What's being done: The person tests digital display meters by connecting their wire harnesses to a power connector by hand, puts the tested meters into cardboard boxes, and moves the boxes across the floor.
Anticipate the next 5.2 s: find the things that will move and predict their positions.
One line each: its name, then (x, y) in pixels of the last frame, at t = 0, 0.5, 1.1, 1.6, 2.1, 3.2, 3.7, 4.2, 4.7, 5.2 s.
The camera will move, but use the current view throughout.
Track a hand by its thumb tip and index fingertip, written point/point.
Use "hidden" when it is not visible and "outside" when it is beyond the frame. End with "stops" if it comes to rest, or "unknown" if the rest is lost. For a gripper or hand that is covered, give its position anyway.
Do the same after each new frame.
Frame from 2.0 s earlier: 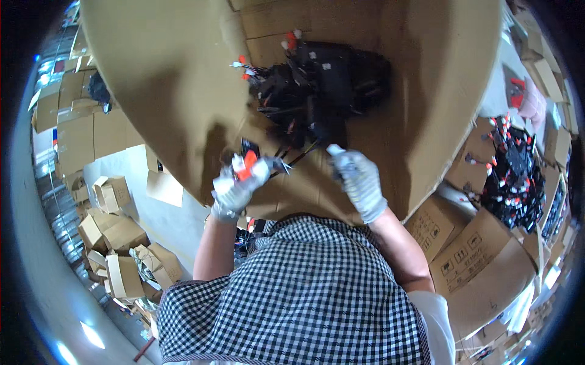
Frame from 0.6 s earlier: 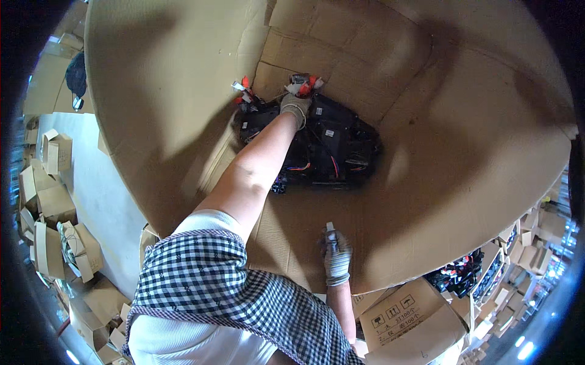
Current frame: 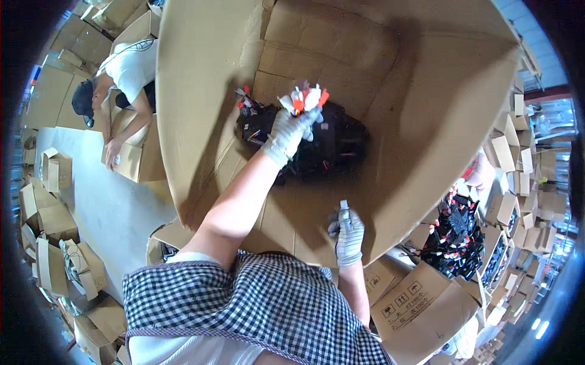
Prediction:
white power connector with cable: (344, 207) (331, 238) (294, 265) (291, 265) (302, 193) (311, 235) (304, 238) (312, 241) (299, 235) (290, 250)
large bunch of black display meters: (306, 146) (292, 195) (295, 192) (299, 190) (293, 183) (302, 189) (295, 183) (303, 188) (299, 183) (298, 176)
left hand: (318, 110)/(316, 107) (281, 247)/(285, 243) (274, 268)/(275, 253) (276, 270)/(270, 256) (248, 232)/(252, 231) (264, 217)/(265, 216) (295, 234)/(300, 229) (297, 245)/(296, 235) (285, 250)/(284, 232) (278, 249)/(283, 238)
right hand: (345, 211)/(338, 212) (339, 245)/(330, 239) (305, 268)/(306, 268) (301, 266)/(303, 266) (305, 193)/(309, 188) (310, 244)/(304, 235) (312, 248)/(300, 240) (322, 244)/(320, 258) (307, 233)/(300, 239) (354, 180)/(362, 174)

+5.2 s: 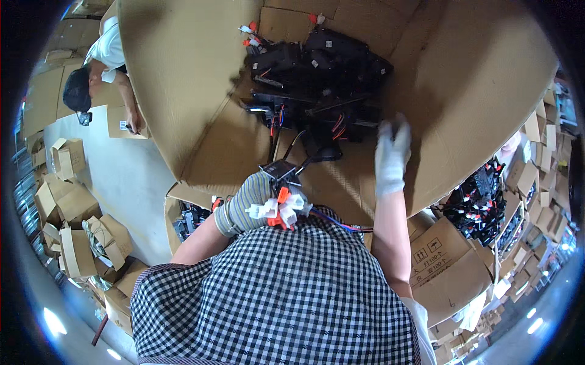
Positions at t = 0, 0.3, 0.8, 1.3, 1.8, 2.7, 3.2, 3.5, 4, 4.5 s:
white power connector with cable: (304, 209) (307, 210) (299, 195) (244, 161) (329, 91) (305, 181) (285, 149) (279, 163) (299, 173) (315, 182)
large bunch of black display meters: (311, 120) (317, 118) (321, 110) (277, 104) (271, 98) (284, 113) (278, 104) (282, 103) (299, 116) (257, 147)
left hand: (291, 207)/(296, 195) (286, 198)/(298, 187) (280, 191)/(286, 173) (212, 164)/(225, 161) (213, 158)/(213, 148) (257, 140)/(255, 139) (260, 159)/(248, 153) (266, 166)/(257, 152) (269, 197)/(252, 185) (132, 214)/(140, 192)
right hand: (378, 124)/(388, 118) (366, 119)/(372, 108) (398, 126)/(405, 107) (289, 189)/(282, 166) (345, 95)/(347, 89) (315, 188)/(309, 180) (299, 153)/(293, 136) (299, 163)/(288, 153) (284, 199)/(285, 194) (316, 194)/(315, 184)

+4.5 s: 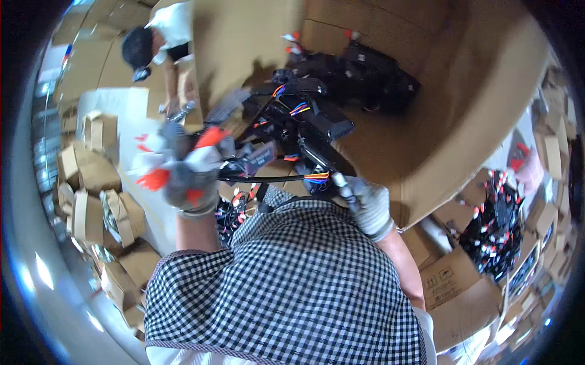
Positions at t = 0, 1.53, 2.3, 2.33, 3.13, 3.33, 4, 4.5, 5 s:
white power connector with cable: (340, 181) (369, 171) (373, 166) (375, 166) (346, 175) (337, 192) (325, 199) (359, 175) (346, 188)
black display meter with orange wires: hidden hidden (328, 112) (328, 115) (330, 117) (331, 121) (331, 133) (334, 136) (357, 138)
left hand: (163, 163)/(177, 146) (314, 132)/(314, 130) (346, 127)/(350, 131) (344, 127)/(349, 133) (330, 171)/(329, 168) (332, 184)/(330, 183) (328, 184)/(317, 202) (323, 187)/(327, 196) (339, 189)/(347, 189)
right hand: (339, 192)/(339, 183) (368, 177)/(371, 182) (372, 172)/(372, 180) (375, 171)/(372, 179) (356, 183)/(360, 178) (350, 196)/(353, 195) (332, 203)/(334, 204) (360, 185)/(362, 182) (370, 122)/(376, 122)

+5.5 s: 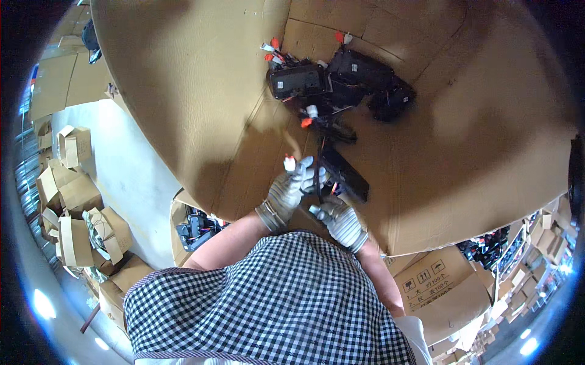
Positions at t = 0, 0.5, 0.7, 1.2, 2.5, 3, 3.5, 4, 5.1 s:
white power connector with cable: (315, 211) (343, 183) (341, 170) (328, 208) (314, 136) (341, 138) (315, 193) (317, 185) (413, 168)
black display meter with orange wires: (331, 130) (322, 131) (327, 130) (327, 133) hidden (318, 121) (326, 123) (323, 121) (345, 145)
black display meter with wire harness: (345, 173) (344, 163) (350, 160) (350, 164) (361, 162) (336, 149) (325, 158) (346, 151) (377, 176)
black display meter with white label: (296, 81) (296, 81) (296, 81) (296, 81) (296, 81) (296, 81) (296, 81) (296, 81) (331, 130)
left hand: (300, 168)/(314, 159) (292, 167)/(304, 159) (307, 179)/(310, 186) (321, 207)/(316, 212) (303, 169)/(311, 171) (281, 136)/(286, 135) (269, 73)/(270, 78) (270, 92)/(273, 90) (315, 145)/(317, 148)
right hand: (324, 211)/(319, 204) (343, 190)/(337, 191) (348, 175)/(339, 185) (346, 209)/(344, 205) (315, 133)/(323, 125) (340, 139)/(343, 137) (317, 195)/(317, 192) (320, 189)/(318, 184) (411, 181)/(399, 172)

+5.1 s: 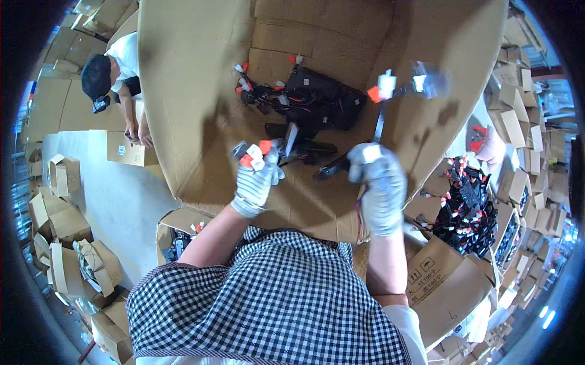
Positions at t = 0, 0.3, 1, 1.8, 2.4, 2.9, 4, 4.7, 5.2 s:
white power connector with cable: (370, 153) (282, 207) (313, 195) (315, 213) (319, 205) (321, 200) (330, 205) (319, 198) (320, 204)
black display meter with orange wires: (309, 149) (309, 145) (295, 139) (298, 141) (218, 198) (185, 276) hidden hidden hidden
black display meter with wire harness: (336, 166) (341, 169) (332, 158) (334, 158) (255, 222) (190, 274) hidden hidden hidden
black display meter with white label: (288, 130) (290, 134) (282, 129) (285, 131) (204, 200) (177, 270) hidden hidden hidden
small bunch of black display meters: (320, 102) (320, 102) (320, 102) (320, 102) (320, 102) (320, 102) (322, 118) (303, 109) (298, 139)
left hand: (280, 151)/(284, 156) (294, 168)/(298, 159) (299, 200)/(305, 185) (297, 224)/(307, 203) (170, 245)/(172, 218) (101, 319)/(101, 311) (269, 89)/(270, 92) (308, 132)/(312, 121) (297, 219)/(298, 208)
right hand: (370, 165)/(359, 161) (289, 209)/(289, 208) (322, 197)/(314, 208) (314, 208)/(312, 222) (331, 210)/(326, 212) (323, 197)/(323, 203) (331, 203)/(333, 216) (327, 199)/(325, 206) (327, 209)/(324, 219)

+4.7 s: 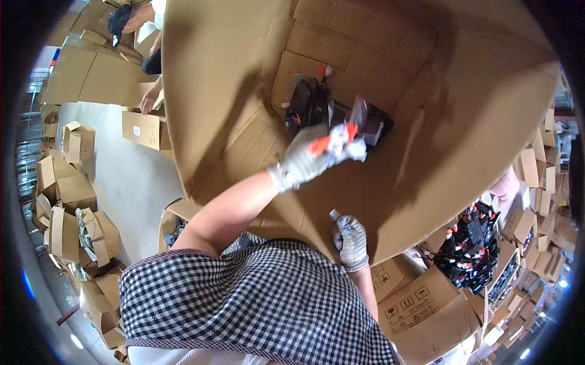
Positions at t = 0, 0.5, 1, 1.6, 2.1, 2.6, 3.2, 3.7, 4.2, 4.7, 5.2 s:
white power connector with cable: (335, 215) (336, 225) (320, 233) (317, 239) (313, 250) (318, 259) (334, 234) (317, 227) (321, 233) (321, 229) (315, 231)
small bunch of black display meters: (334, 123) (323, 153) (316, 157) (317, 159) (314, 158) (297, 158) (309, 158) (308, 159) (306, 158) stops
left hand: (337, 152)/(343, 140) (310, 233)/(312, 222) (302, 234)/(301, 225) (294, 237)/(292, 230) (295, 245)/(287, 238) (292, 251)/(307, 239) (305, 234)/(304, 224) (304, 236)/(305, 226) (305, 235)/(299, 226) stops
right hand: (342, 218)/(338, 224) (342, 231)/(337, 239) (332, 242)/(333, 241) (330, 243)/(331, 236) (333, 207)/(334, 196) (241, 208)/(232, 187) (338, 242)/(335, 241) (319, 235)/(328, 238) (329, 240)/(337, 240) (331, 229)/(314, 238) (326, 228)/(310, 230)

